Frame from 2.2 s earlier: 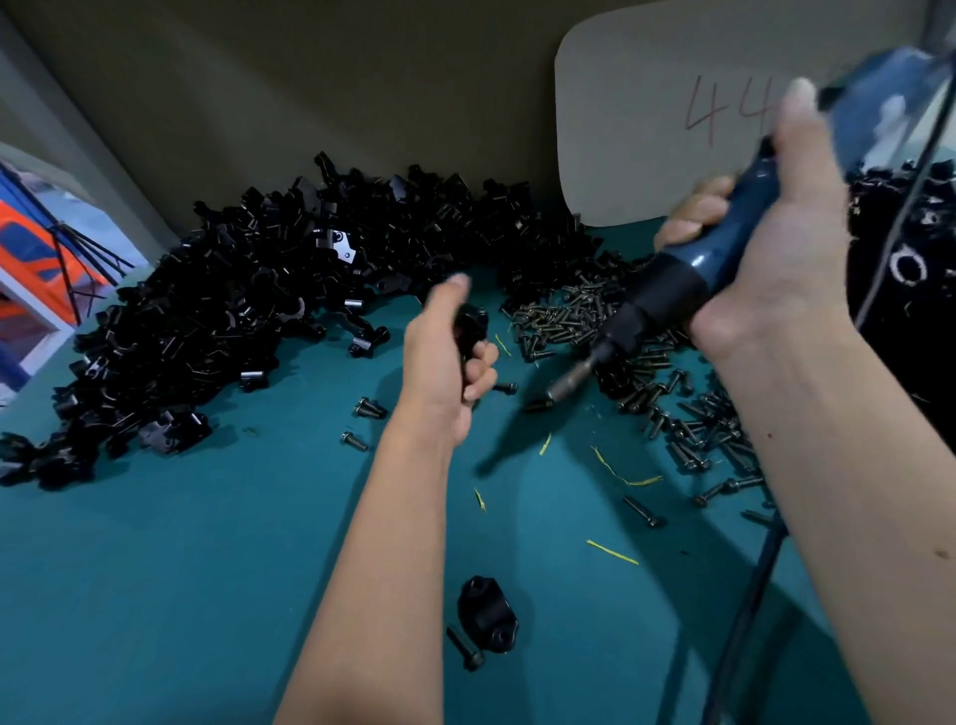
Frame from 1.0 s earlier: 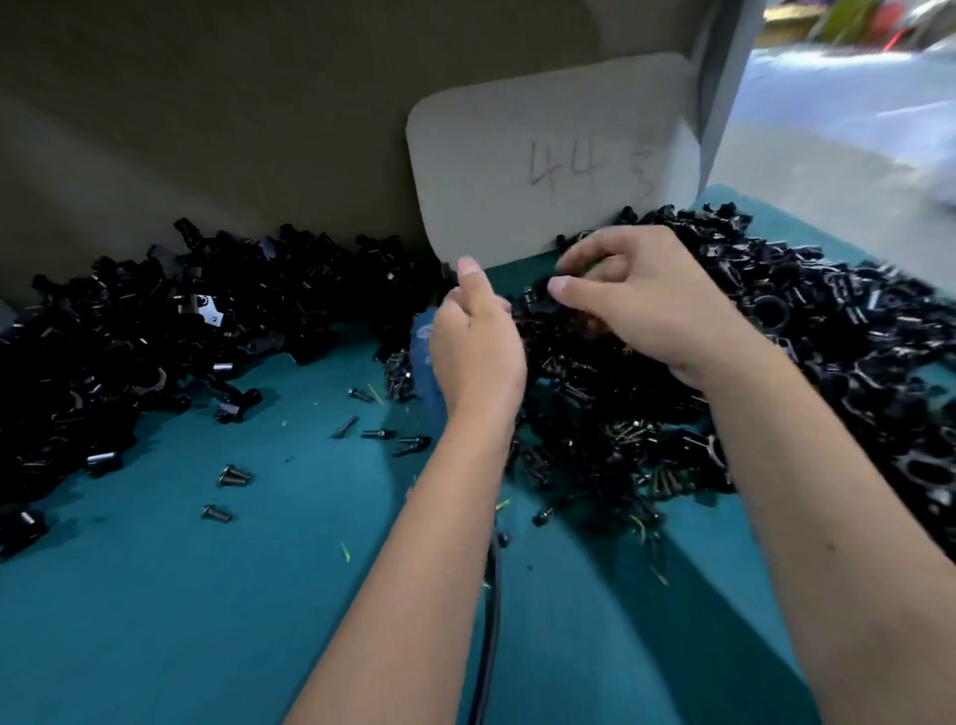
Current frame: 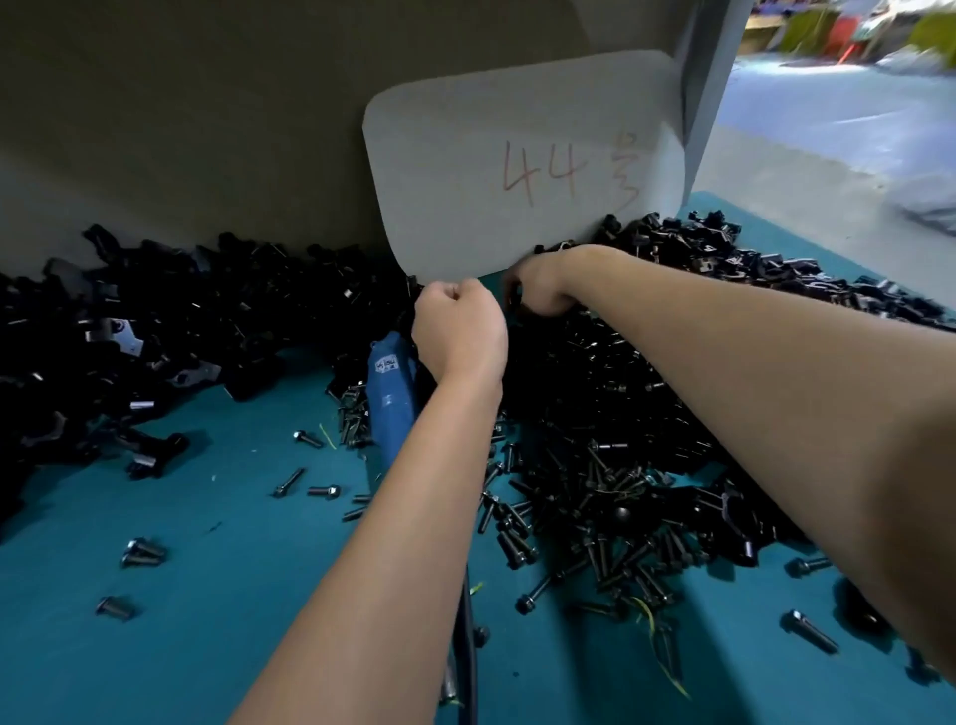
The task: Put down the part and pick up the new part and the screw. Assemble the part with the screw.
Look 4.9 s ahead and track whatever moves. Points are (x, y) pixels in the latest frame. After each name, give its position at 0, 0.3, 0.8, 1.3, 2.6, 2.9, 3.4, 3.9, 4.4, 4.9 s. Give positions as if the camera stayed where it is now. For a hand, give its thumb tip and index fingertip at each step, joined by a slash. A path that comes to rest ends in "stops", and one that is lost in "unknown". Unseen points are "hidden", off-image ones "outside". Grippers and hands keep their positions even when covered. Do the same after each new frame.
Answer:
black clamp body: hidden hidden (259, 373) (219, 399) (343, 402) (353, 404) (368, 406) (352, 396) (348, 400) (354, 410)
black clamp cap: hidden (494, 276) (282, 335) (324, 318) (407, 374) (398, 374) (396, 393) (377, 394) (371, 388) (378, 400)
left hand: (459, 291)/(473, 303) (410, 269)/(429, 284) (247, 398)/(251, 373) (227, 366)/(215, 385) (354, 420)/(353, 371) (378, 421)/(355, 370) (390, 420)/(375, 368) (374, 400)/(356, 374) (371, 397)/(357, 375) (361, 404)/(371, 386)
right hand: (532, 310)/(525, 306) (497, 286)/(496, 274) (256, 332)/(260, 347) (292, 325)/(314, 356) (415, 413)/(402, 362) (406, 399)/(396, 350) (371, 335)/(412, 393) (374, 330)/(384, 391) (382, 400)/(369, 376) (382, 423)/(372, 384)

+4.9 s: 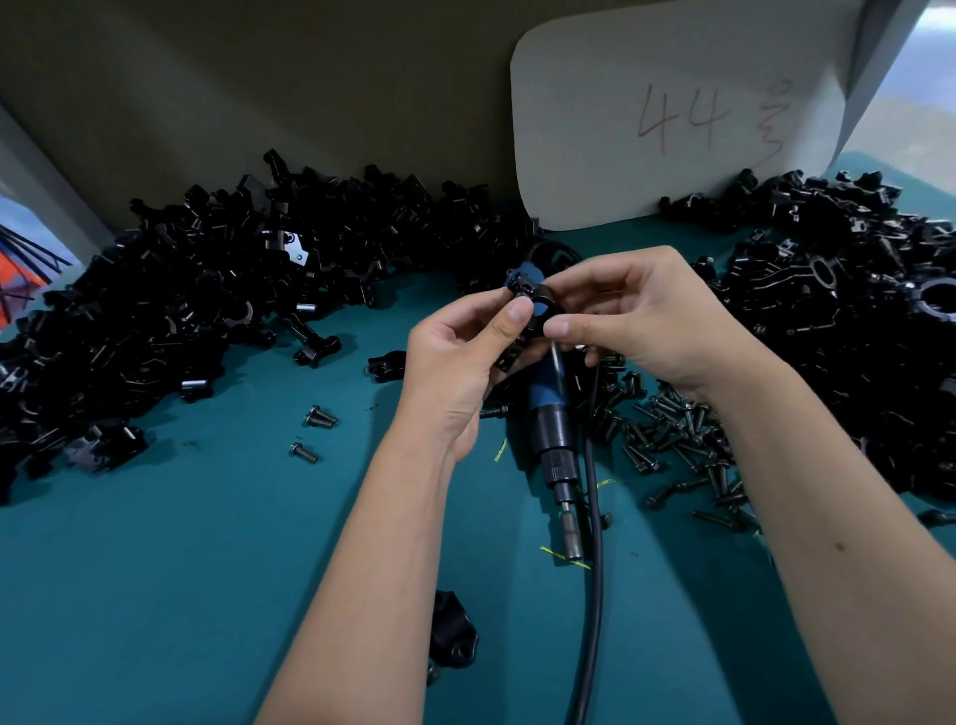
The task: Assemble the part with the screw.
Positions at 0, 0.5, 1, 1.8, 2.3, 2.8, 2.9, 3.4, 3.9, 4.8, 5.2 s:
black clamp body: (515, 314) (526, 320) (506, 316) (528, 310) (510, 312) (499, 313) (501, 314) (504, 312) (499, 312) (487, 316) (487, 330)
black clamp cap: (539, 306) (550, 310) (529, 303) (548, 313) (530, 308) (521, 302) (521, 302) (527, 304) (525, 303) (514, 306) (510, 313)
metal screw: hidden hidden hidden (537, 289) (514, 285) (501, 279) (499, 279) (498, 286) (493, 279) (481, 274) (485, 282)
metal screw: hidden hidden hidden hidden hidden hidden (593, 349) (556, 272) (529, 280) (508, 274) (517, 290)
left hand: (528, 307)/(528, 297) (538, 314)/(535, 299) (515, 304)/(509, 295) (538, 319)/(531, 298) (519, 305)/(513, 295) (500, 299)/(498, 297) (501, 299)/(497, 299) (533, 319)/(521, 299) (526, 308)/(524, 292) (505, 300)/(501, 289) (503, 308)/(506, 306)
right hand: (545, 325)/(534, 293) (555, 333)/(550, 306) (588, 415)/(616, 397) (551, 281)/(567, 285) (583, 378)/(598, 364) (600, 363)/(608, 364) (597, 345)/(607, 356) (571, 265)/(560, 280) (538, 278)/(519, 276) (512, 268)/(519, 286) (520, 273)/(493, 281)

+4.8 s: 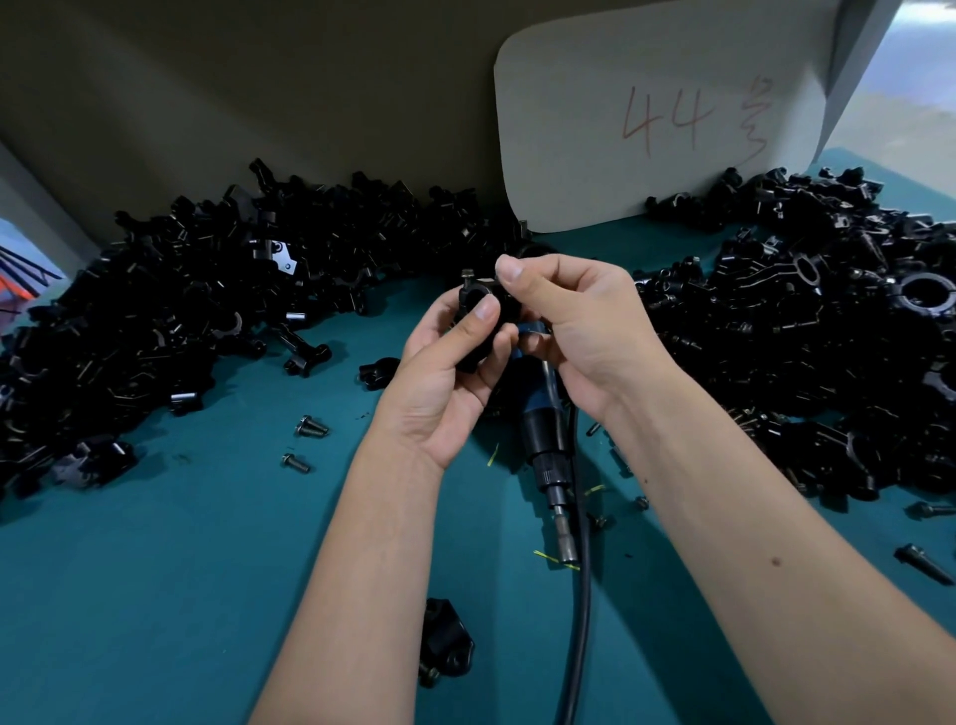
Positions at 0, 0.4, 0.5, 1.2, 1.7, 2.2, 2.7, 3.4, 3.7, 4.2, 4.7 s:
black clamp body: (475, 321) (475, 336) (474, 335) (467, 345) (467, 342) (466, 333) (452, 310) (471, 312) (481, 308) (503, 302) (504, 308)
black clamp cap: (502, 311) (498, 318) (496, 317) (485, 333) (484, 332) (481, 329) (474, 310) (492, 307) (502, 304) (518, 298) (520, 305)
metal screw: (468, 280) (471, 288) (471, 290) hidden hidden (458, 288) (455, 289) (474, 289) (477, 285) (506, 284) hidden
metal screw: (494, 280) (504, 296) (503, 296) (489, 312) (480, 306) (471, 300) (483, 300) (498, 290) hidden hidden hidden
left hand: (492, 305)/(489, 294) (490, 314)/(494, 311) (480, 315)/(496, 309) (472, 307)/(503, 320) (476, 305)/(502, 312) (467, 305)/(478, 292) (477, 303)/(475, 285) (497, 305)/(497, 289) (480, 301)/(496, 278) (503, 309)/(503, 292) (517, 324)/(508, 294)
right hand: (498, 273)/(506, 291) (506, 278)/(479, 287) (507, 284)/(480, 291) (493, 305)/(473, 307) (485, 302)/(478, 310) (476, 301)/(490, 311) (495, 299)/(510, 322) (504, 273)/(544, 339) (517, 251)/(546, 310) (525, 261)/(557, 316) (514, 275)/(547, 320)

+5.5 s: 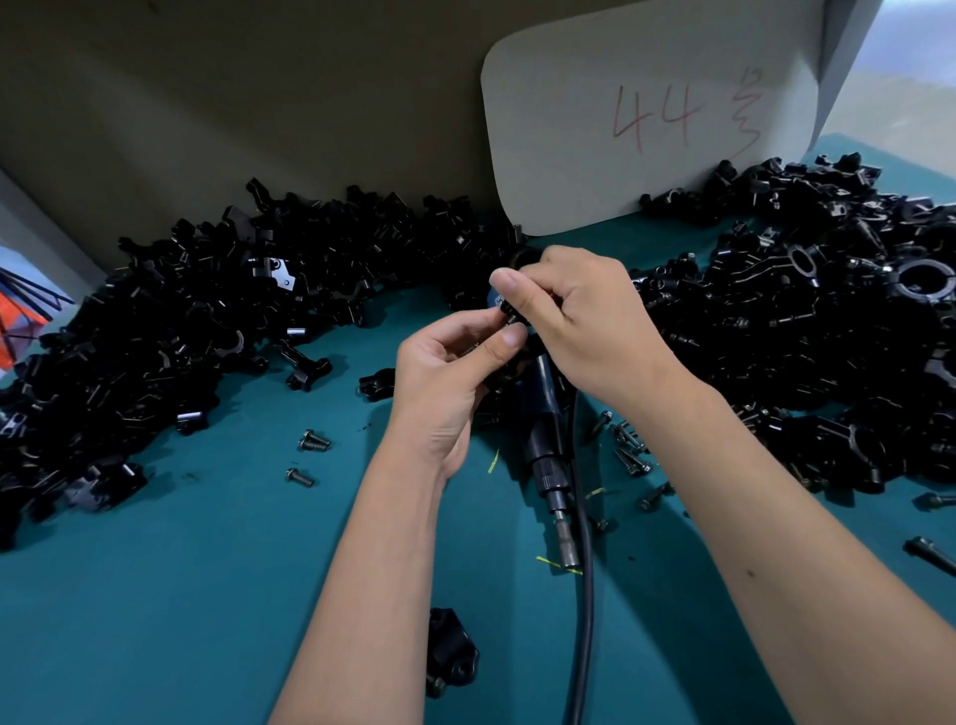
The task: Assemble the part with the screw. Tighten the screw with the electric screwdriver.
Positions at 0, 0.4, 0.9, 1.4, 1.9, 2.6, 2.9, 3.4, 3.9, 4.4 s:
black clamp body: (506, 323) (494, 319) (486, 319) (491, 320) (462, 330) (441, 345) (446, 339) (463, 325) (449, 321) (419, 347)
black clamp cap: hidden hidden hidden hidden (483, 319) (469, 335) (476, 328) (487, 318) (471, 319) (430, 343)
metal screw: hidden hidden hidden hidden (461, 296) (451, 301) (452, 292) (464, 288) (422, 308) hidden
metal screw: hidden hidden hidden hidden (458, 360) (421, 371) (431, 366) (458, 355) hidden hidden
left hand: (520, 340)/(517, 315) (510, 341)/(496, 319) (501, 340)/(489, 320) (506, 336)/(494, 318) (464, 322)/(463, 312) (448, 321)/(464, 322) (451, 317)/(464, 314) (465, 315)/(465, 309) (456, 291)/(463, 320) (414, 315)/(409, 347)
right hand: (499, 270)/(532, 325) (499, 296)/(524, 319) (500, 293)/(512, 316) (490, 270)/(534, 338) (499, 281)/(531, 322) (488, 312)/(513, 338) (478, 279)/(545, 338) (484, 269)/(537, 334) (446, 335)/(465, 315) (473, 376)/(540, 319)

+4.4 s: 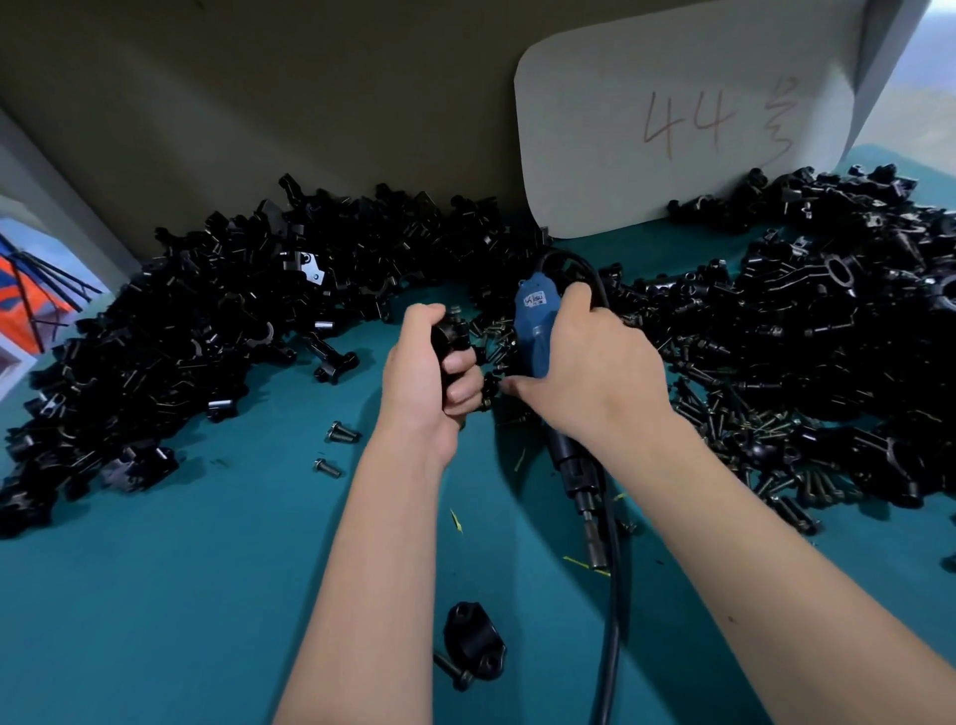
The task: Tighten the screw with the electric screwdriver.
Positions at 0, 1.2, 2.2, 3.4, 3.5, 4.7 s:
blue electric screwdriver: (562, 401) (705, 270) (705, 259) (698, 261) (698, 263) hidden
black clamp body: (450, 344) (485, 416) (490, 413) (487, 413) (488, 412) (479, 395)
black clamp cap: (460, 341) (500, 418) (505, 416) (504, 415) (503, 415) (494, 395)
left hand: (446, 312)/(440, 344) (499, 395)/(472, 406) (503, 390)/(481, 405) (503, 391)/(482, 409) (503, 391)/(478, 407) (532, 411)/(490, 413)
right hand: (501, 375)/(569, 321) (698, 198)/(691, 232) (696, 193)/(700, 223) (689, 193)/(689, 226) (692, 196)/(690, 226) unknown

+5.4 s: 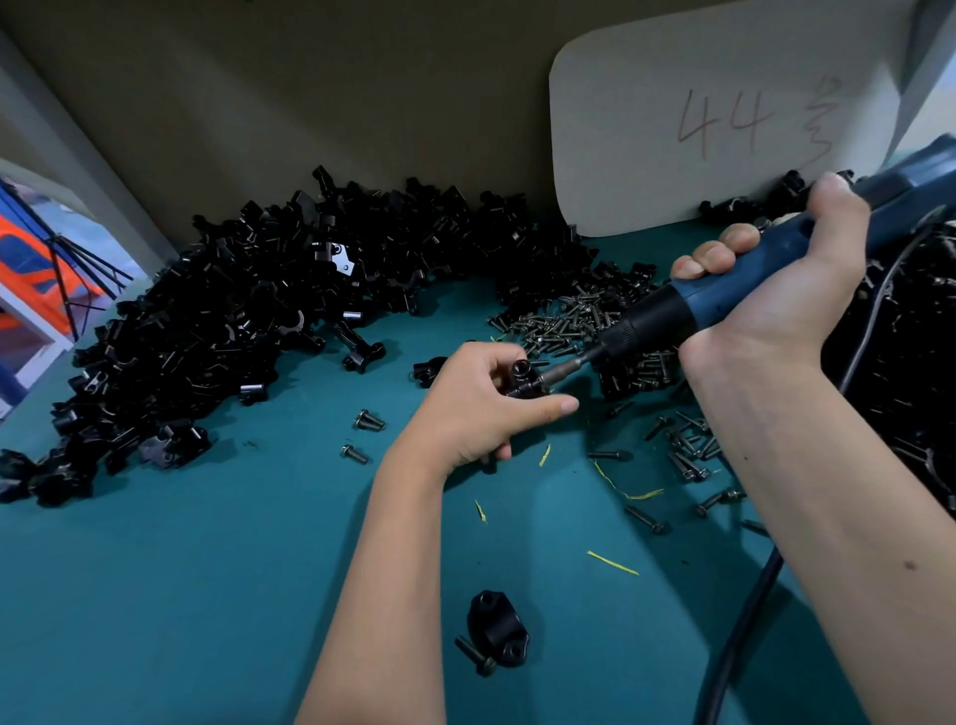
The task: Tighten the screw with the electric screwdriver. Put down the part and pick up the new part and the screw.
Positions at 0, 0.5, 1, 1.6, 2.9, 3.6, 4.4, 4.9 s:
blue electric screwdriver: hidden (759, 267) (757, 261) (752, 267) (771, 247) (544, 400) (518, 423) (518, 423)
black clamp body: (518, 384) (526, 383) (531, 389) (533, 390) (474, 341) (466, 360) (702, 265) hidden
black clamp cap: (530, 386) (534, 387) (537, 393) (539, 395) (482, 341) (475, 349) (718, 251) hidden
left hand: (575, 401)/(517, 394) (555, 389)/(516, 403) (560, 395)/(525, 407) (562, 399)/(530, 411) (510, 310)/(490, 354) (421, 292)/(470, 349) (691, 276)/(735, 249) (833, 288)/(873, 280)

